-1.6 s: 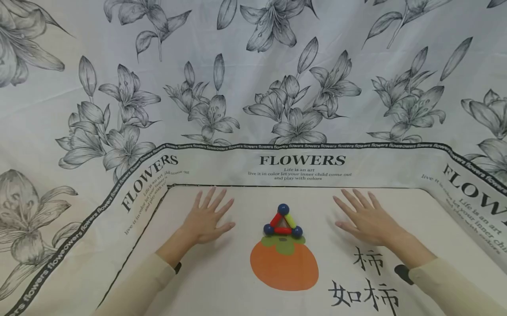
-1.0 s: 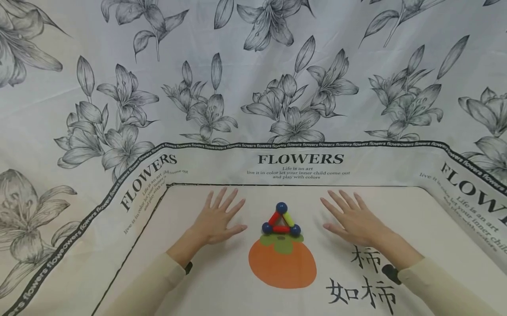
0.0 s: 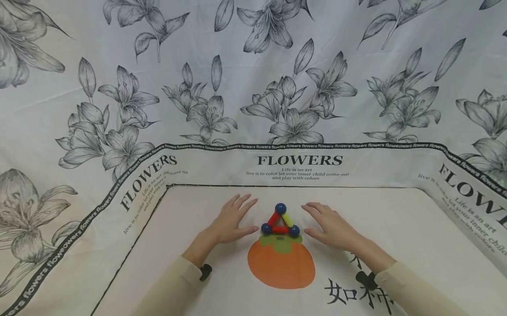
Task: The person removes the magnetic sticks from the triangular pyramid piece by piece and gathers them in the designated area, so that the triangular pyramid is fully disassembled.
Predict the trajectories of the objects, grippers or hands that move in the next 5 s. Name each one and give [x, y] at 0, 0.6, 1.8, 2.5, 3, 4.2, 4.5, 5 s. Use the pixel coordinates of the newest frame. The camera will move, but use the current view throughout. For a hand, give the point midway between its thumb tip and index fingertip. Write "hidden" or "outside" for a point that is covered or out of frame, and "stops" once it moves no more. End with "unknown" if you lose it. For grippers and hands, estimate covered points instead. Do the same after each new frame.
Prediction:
dark blue magnetic ball: [280, 209] [280, 209] [281, 209] [280, 208] [273, 203] [256, 208] [253, 213] [250, 218]
red magnetic stick: [273, 219] [273, 219] [273, 219] [273, 219] [270, 218] [263, 221] [261, 224] [260, 228]
dark blue magnetic ball: [266, 229] [266, 229] [266, 229] [266, 229] [266, 229] [269, 235] [269, 237] [270, 239]
yellow-green magnetic stick: [288, 220] [288, 220] [287, 218] [287, 219] [288, 217] [296, 218] [297, 218] [302, 220]
left hand: [266, 212] [275, 208] [290, 207] [291, 208] [283, 202] [265, 208] [262, 212] [259, 218]
right hand: [311, 217] [301, 218] [291, 220] [291, 221] [293, 221] [300, 221] [302, 222] [306, 223]

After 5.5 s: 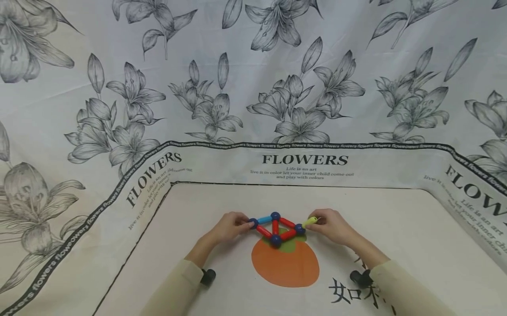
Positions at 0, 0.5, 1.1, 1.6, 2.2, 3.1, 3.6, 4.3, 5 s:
dark blue magnetic ball: [253, 223] [252, 228] [252, 229] [252, 230] stops
yellow-green magnetic stick: [310, 222] [311, 224] [313, 227] [313, 230] hidden hidden hidden [319, 233] [319, 233]
right hand: [313, 225] [315, 226] [317, 229] [317, 231] [307, 223] [274, 220] [272, 225] [273, 223] [277, 220]

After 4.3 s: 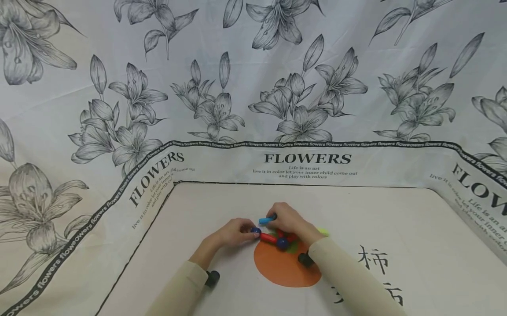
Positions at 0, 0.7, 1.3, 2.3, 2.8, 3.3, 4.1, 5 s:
dark blue magnetic ball: [256, 233] [256, 232] [256, 232] [256, 232] [256, 231] [255, 229] [259, 204] [263, 200]
left hand: [266, 232] [266, 233] [266, 233] [265, 232] [266, 231] [265, 229] [269, 204] [271, 200]
right hand: [275, 223] [279, 220] [281, 226] [275, 239] stops

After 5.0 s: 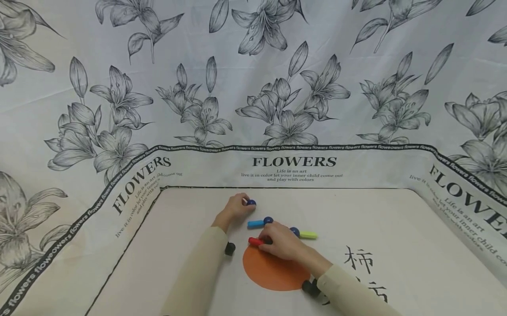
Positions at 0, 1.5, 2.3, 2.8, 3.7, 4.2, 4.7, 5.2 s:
light blue magnetic stick: [256, 224] [255, 222] [257, 223] [252, 224] [215, 223] stops
left hand: [260, 203] [262, 224] [262, 224] [259, 225] [222, 224] [220, 224] [223, 224] [248, 234]
right hand: [265, 244] [276, 219] [274, 219] [275, 220] [274, 220] [276, 220] [280, 226] [277, 240]

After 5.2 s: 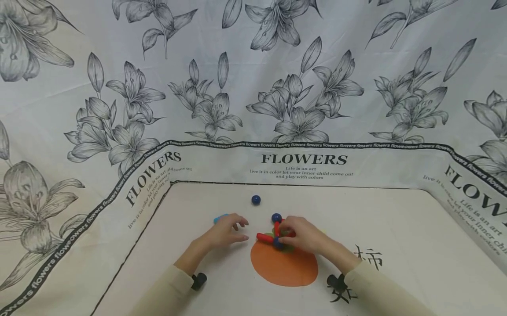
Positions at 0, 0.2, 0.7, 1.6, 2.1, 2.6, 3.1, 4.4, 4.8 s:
red magnetic stick: [265, 238] [265, 238] [265, 238] [255, 236] [225, 231] [207, 232] stops
left hand: [257, 230] [264, 234] [273, 239] [263, 239] [233, 235] [215, 234] [215, 233] [283, 241] [284, 243]
right hand: [286, 237] [284, 240] [283, 242] [284, 241] [284, 240] [284, 241] [289, 238] [291, 244] [292, 245]

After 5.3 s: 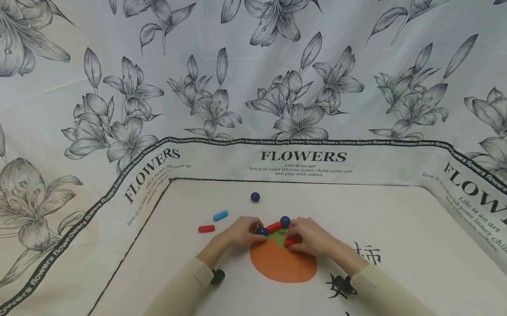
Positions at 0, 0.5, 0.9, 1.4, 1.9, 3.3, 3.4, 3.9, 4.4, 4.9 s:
dark blue magnetic ball: [261, 232] [262, 231] [262, 232] [261, 232] [260, 235] [249, 205] stops
left hand: [274, 233] [273, 233] [273, 234] [274, 236] [273, 237] [258, 205] [261, 209] [280, 229] [281, 228] [279, 233]
right hand: [294, 243] [283, 225] [281, 229] [280, 229] [282, 224] [291, 223] stops

